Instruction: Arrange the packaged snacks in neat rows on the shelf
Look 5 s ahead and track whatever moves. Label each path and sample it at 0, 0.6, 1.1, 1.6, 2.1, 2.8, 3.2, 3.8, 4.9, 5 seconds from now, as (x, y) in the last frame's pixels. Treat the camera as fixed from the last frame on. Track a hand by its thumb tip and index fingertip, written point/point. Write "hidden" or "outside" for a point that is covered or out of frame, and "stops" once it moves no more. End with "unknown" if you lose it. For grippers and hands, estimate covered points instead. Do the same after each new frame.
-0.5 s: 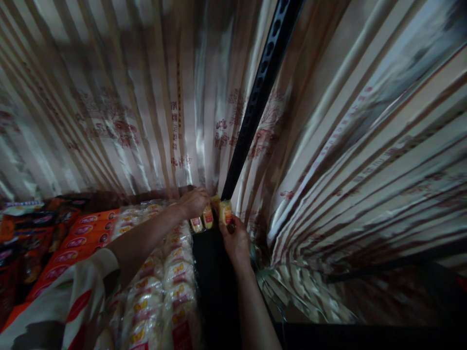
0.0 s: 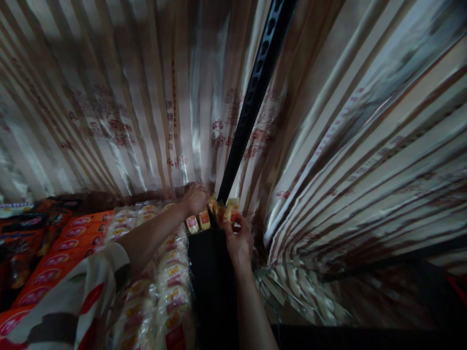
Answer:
left hand: (207, 200)/(207, 204) (208, 199)/(210, 202) (205, 199)/(208, 202) (205, 199)/(207, 201) (213, 199)/(212, 203) (215, 208)/(214, 210) (210, 205)/(211, 205) (212, 205)/(212, 207) (212, 208)/(211, 209) (212, 209)/(211, 209)

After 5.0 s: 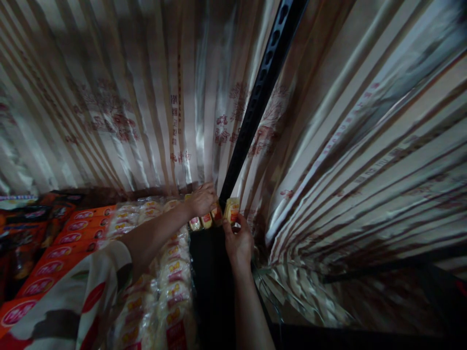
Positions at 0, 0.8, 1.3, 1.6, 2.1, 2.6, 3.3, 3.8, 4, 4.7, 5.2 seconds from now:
small yellow snack packet with red label: (231, 211) (207, 218) (198, 221) (194, 222) (193, 220) (194, 219) (193, 218) stops
left hand: (214, 206)/(214, 206) (202, 258)/(200, 261) (194, 256)/(197, 257) (193, 252)/(196, 253) (193, 248)/(198, 242) (194, 248)/(199, 242) (195, 247)/(199, 240) (195, 246)/(199, 239) (194, 246)/(199, 239) (198, 245)/(200, 240) (199, 245)/(202, 242)
right hand: (228, 219)/(235, 214) (207, 233)/(212, 221) (199, 235)/(201, 224) (198, 234)/(199, 227) (203, 232)/(204, 225) (202, 233)/(200, 224) (202, 234)/(197, 229) (206, 231)/(205, 220) (205, 232)/(202, 220) (216, 227)/(215, 215) (216, 230)/(213, 216)

